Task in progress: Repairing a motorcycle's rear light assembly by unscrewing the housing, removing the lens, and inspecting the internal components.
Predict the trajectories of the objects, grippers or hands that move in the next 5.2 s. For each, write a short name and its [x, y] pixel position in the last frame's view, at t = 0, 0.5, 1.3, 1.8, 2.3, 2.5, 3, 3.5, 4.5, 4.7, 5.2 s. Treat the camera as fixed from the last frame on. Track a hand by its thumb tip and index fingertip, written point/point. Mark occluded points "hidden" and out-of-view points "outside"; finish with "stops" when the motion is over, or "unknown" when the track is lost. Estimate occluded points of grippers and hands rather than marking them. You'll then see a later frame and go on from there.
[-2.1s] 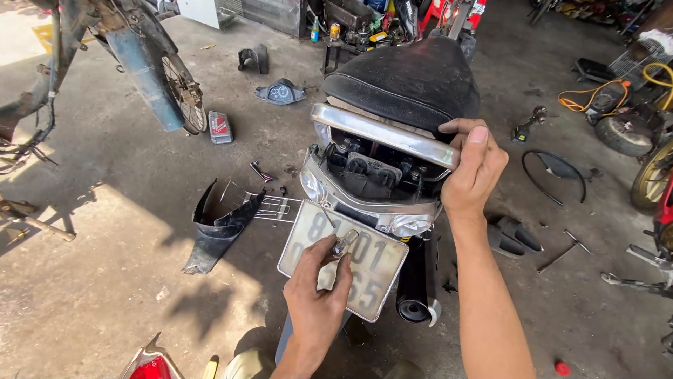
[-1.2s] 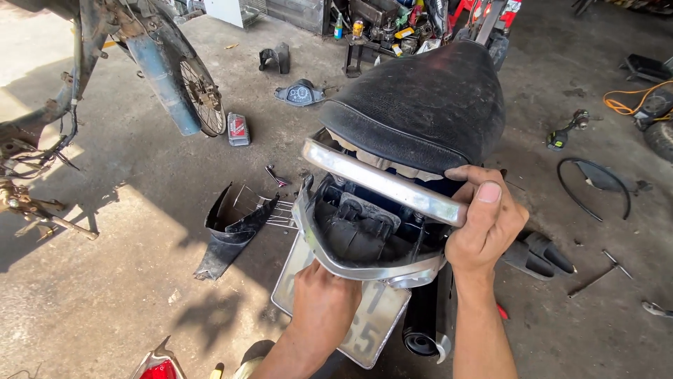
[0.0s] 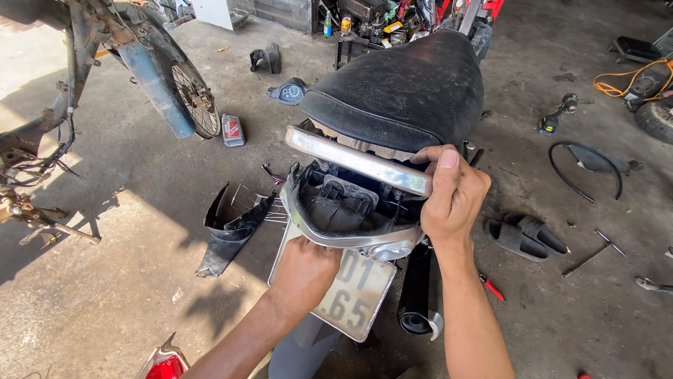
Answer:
left hand: [330, 243]/[329, 246] [336, 242]/[337, 240] [338, 237]/[341, 237] [337, 240]/[341, 236] [343, 238]/[338, 242] [344, 236]/[336, 242] [334, 245]/[334, 246] [343, 231]/[331, 245] [351, 237]/[339, 242] [353, 238]/[340, 241] [347, 242]/[335, 240]

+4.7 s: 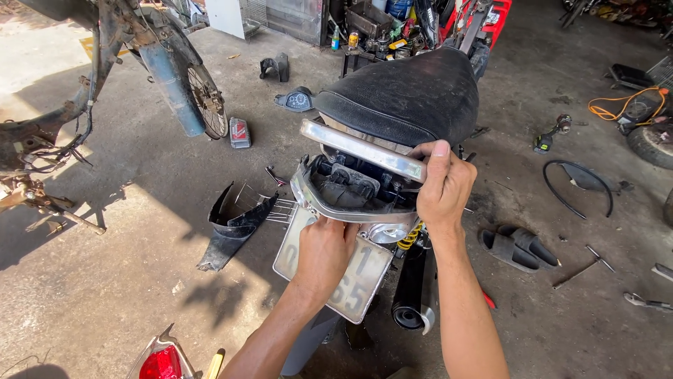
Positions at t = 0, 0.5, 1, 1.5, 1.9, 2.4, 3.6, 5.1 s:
small clear light bulb: hidden hidden [325, 233] hidden hidden hidden hidden outside
left hand: [356, 221]/[343, 224] [350, 224]/[339, 222] [333, 230]/[334, 218] [344, 222]/[342, 219] [338, 226]/[334, 231] [341, 222]/[333, 231] [347, 220]/[339, 224] outside

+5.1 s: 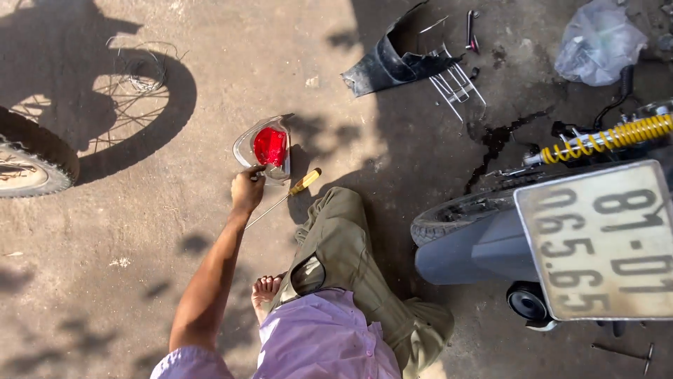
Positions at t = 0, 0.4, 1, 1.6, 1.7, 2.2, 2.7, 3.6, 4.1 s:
small clear light bulb: [257, 175] [267, 174] [279, 174] [279, 174] [279, 174] [279, 174] [279, 174] [279, 174] hidden
left hand: [262, 179]/[267, 169] [276, 172]/[275, 178] [351, 228]/[346, 205] [442, 207]/[440, 194] [546, 210]/[551, 196] outside outside outside outside

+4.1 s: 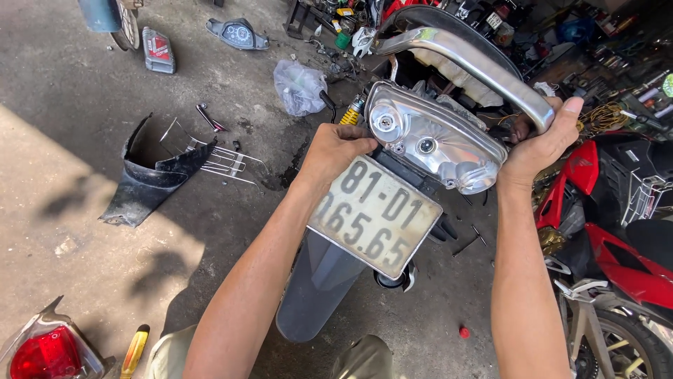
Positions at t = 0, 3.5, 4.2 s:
left hand: [377, 142]/[374, 139] [539, 126]/[523, 131] [510, 66]/[512, 65]
right hand: [576, 106]/[533, 109] [600, 224]/[600, 232] [535, 104]/[532, 109]

